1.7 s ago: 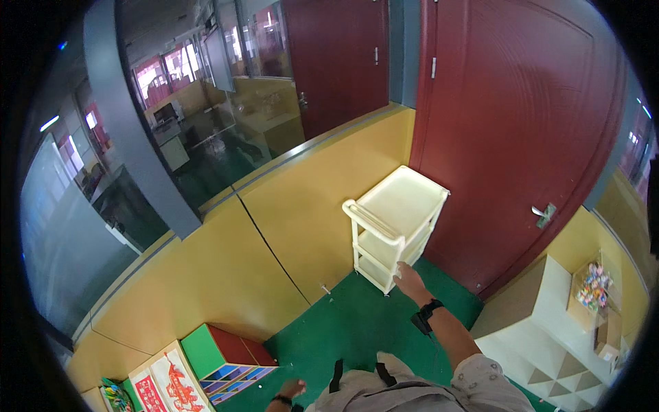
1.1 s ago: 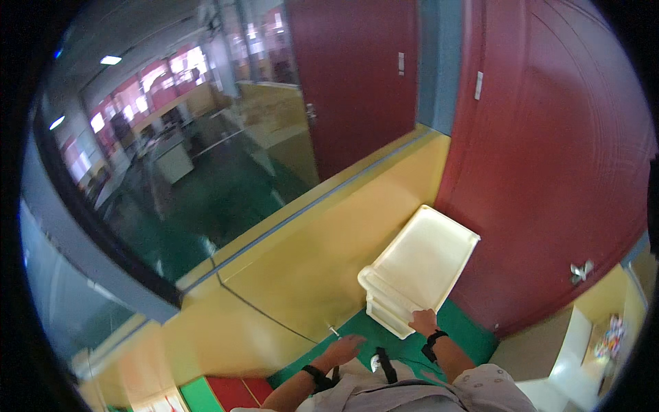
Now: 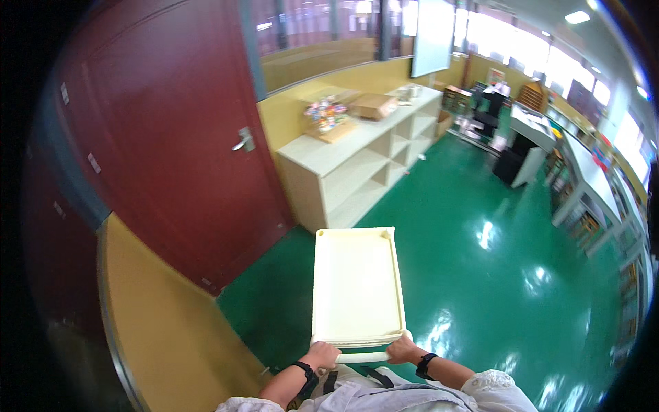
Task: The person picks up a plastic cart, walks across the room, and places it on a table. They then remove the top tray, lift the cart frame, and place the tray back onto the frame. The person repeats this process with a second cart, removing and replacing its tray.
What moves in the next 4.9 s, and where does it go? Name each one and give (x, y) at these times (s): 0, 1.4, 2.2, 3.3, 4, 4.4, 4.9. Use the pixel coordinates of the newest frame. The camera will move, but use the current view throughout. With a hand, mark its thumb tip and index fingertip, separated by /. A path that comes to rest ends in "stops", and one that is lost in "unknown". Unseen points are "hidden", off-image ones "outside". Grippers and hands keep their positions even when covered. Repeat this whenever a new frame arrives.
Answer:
cream plastic three-tier cart: (357, 288) (580, 295) (606, 279) (626, 257) (630, 243) (631, 233) (631, 225)
left hand: (334, 363)/(334, 359) (539, 302)/(538, 300) (581, 285)/(580, 285) (610, 259)/(609, 262) (618, 248)/(617, 250) (620, 241)/(619, 241) (621, 231)/(621, 232)
right hand: (391, 360)/(395, 353) (546, 333)/(545, 335) (585, 310)/(584, 311) (613, 279)/(613, 280) (623, 263)/(622, 264) (625, 253)/(625, 254) (626, 242)/(626, 243)

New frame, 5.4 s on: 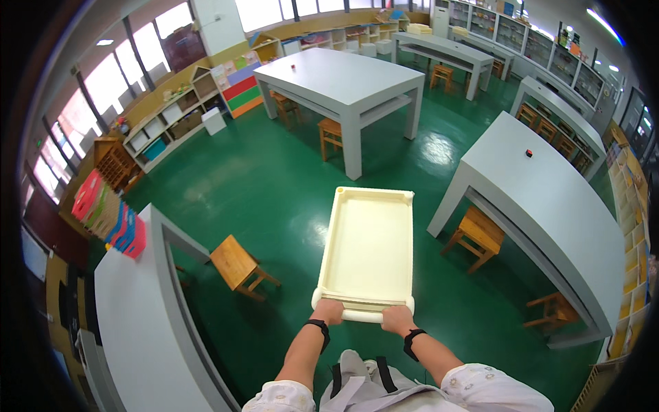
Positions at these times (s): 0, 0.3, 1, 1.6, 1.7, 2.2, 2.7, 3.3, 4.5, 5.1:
cream plastic three-tier cart: (368, 249) (379, 194) (416, 136) (440, 110) (446, 107) (461, 93) (471, 85) (484, 78) (501, 72) (505, 69)
left hand: (339, 318)/(337, 313) (350, 259)/(346, 254) (383, 163)/(384, 163) (413, 126)/(411, 126) (419, 123)/(418, 122) (439, 104)/(438, 104) (453, 93)/(451, 94) (468, 82)/(468, 84) (492, 75)/(491, 76) (498, 71)/(497, 72)
right hand: (387, 322)/(389, 320) (392, 261)/(394, 261) (413, 175)/(414, 176) (435, 134)/(436, 136) (442, 131)/(442, 132) (458, 111)/(459, 112) (470, 100)/(470, 101) (483, 90)/(484, 91) (503, 80)/(503, 81) (508, 76)/(509, 77)

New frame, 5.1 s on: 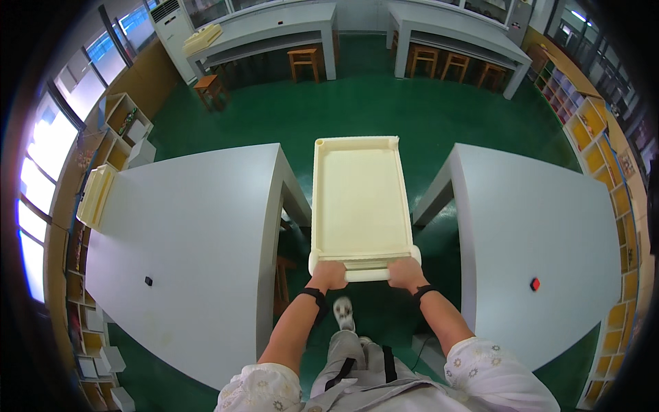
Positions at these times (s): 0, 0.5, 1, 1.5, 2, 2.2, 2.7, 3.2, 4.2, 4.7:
cream plastic three-tier cart: (361, 202) (357, 125) (375, 94) (406, 83) (447, 92) (458, 97) (485, 113) (501, 127) (499, 134) (511, 129)
left hand: (342, 280)/(339, 276) (340, 185)/(339, 186) (345, 133)/(350, 134) (361, 101)/(362, 104) (398, 89)/(398, 91) (409, 89)/(410, 92) (434, 102)/(436, 103) (455, 110)/(474, 120) (507, 123)/(513, 124) (517, 121)/(514, 123)
right hand: (395, 276)/(396, 274) (386, 183)/(388, 183) (385, 140)/(388, 141) (389, 115)/(392, 118) (410, 109)/(413, 112) (417, 109)/(420, 113) (446, 118)/(448, 121) (477, 143)/(481, 143) (474, 134)/(467, 135) (485, 120)/(480, 118)

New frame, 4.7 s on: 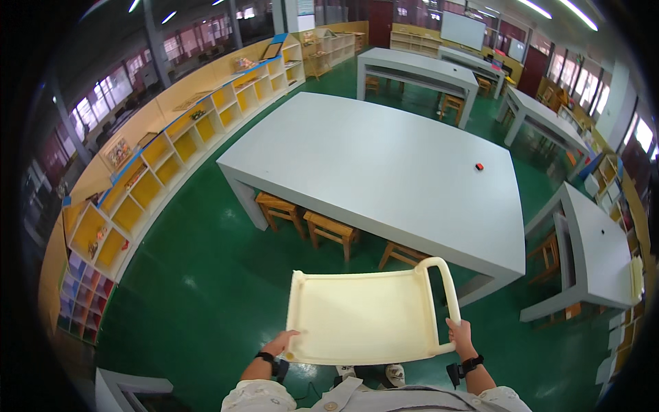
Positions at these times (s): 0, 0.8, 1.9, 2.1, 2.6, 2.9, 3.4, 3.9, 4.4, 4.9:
cream plastic three-tier cart: (366, 315) (190, 258) (382, 120) (391, 121) (381, 77) (396, 100) (392, 106) (396, 98) stops
cream plastic drawer tray: hidden hidden (393, 42) (406, 63) (407, 62) (408, 62) (404, 53) (403, 53) (383, 48) (377, 45)
left hand: (299, 332)/(304, 335) (73, 325)/(88, 306) outside (293, 0)/(306, 4) (374, 101)/(378, 95) (332, 67)/(334, 69) (332, 61)/(333, 70) (368, 44)/(370, 57) (361, 23)/(361, 35) (352, 24)/(341, 36)
right hand: (446, 320)/(451, 325) (294, 59)/(277, 70) (596, 34)/(585, 34) (596, 51)/(586, 48) outside (480, 30)/(475, 5) (509, 74)/(508, 63) (476, 41)/(485, 42) (429, 22)/(444, 33) (424, 12)/(443, 22)

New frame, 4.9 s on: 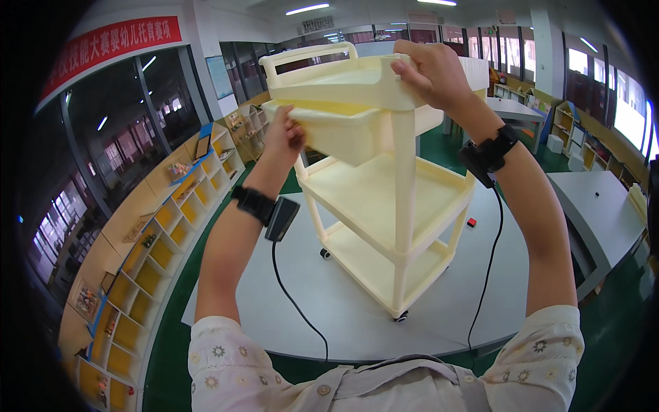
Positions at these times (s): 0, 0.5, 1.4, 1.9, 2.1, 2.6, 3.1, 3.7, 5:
cream plastic three-tier cart: (383, 191) (388, 188) (385, 193) (390, 195) (389, 194) (413, 206) (425, 211) (418, 213) (433, 201)
cream plastic drawer tray: (335, 129) (311, 141) (283, 154) (201, 191) (197, 203) (260, 286) (269, 309) stops
left hand: (288, 103)/(281, 123) (248, 119)/(249, 128) (207, 143)/(222, 139) (130, 213)/(131, 230) (138, 218)/(140, 231) (227, 295)/(231, 304) (251, 325)/(259, 332) (211, 226)/(231, 222) (255, 120)/(295, 119)
right hand: (386, 63)/(405, 68) (376, 67)/(397, 70) (352, 67)/(378, 62) (396, 64)/(408, 60) (455, 59)/(449, 54) (583, 92)/(564, 76) (600, 105)/(590, 88) (595, 141)/(569, 141) (606, 143)/(579, 156)

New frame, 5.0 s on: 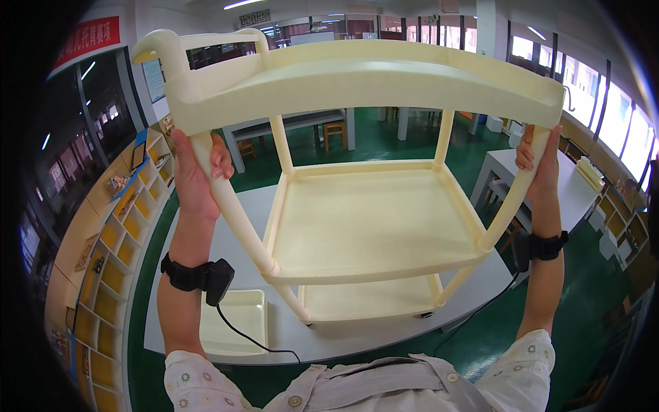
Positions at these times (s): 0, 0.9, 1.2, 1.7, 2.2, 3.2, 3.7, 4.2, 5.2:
cream plastic three-tier cart: (371, 201) (368, 199) (365, 199) (361, 196) (359, 193) (336, 199) (330, 196) (319, 202) (315, 205)
left hand: (169, 130)/(213, 122) (172, 103)/(203, 125) (173, 106)/(202, 130) (174, 106)/(192, 123) (167, 113)/(192, 123) (314, 215)/(316, 208) (247, 190)/(256, 200) (218, 192)/(228, 204) (214, 196)/(225, 207)
right hand: (560, 126)/(529, 139) (553, 108)/(524, 121) (553, 104)/(531, 128) (552, 112)/(532, 118) (554, 110)/(529, 117) (445, 152)/(454, 136) (473, 113)/(438, 123) (469, 96)/(431, 99) (473, 84)/(429, 91)

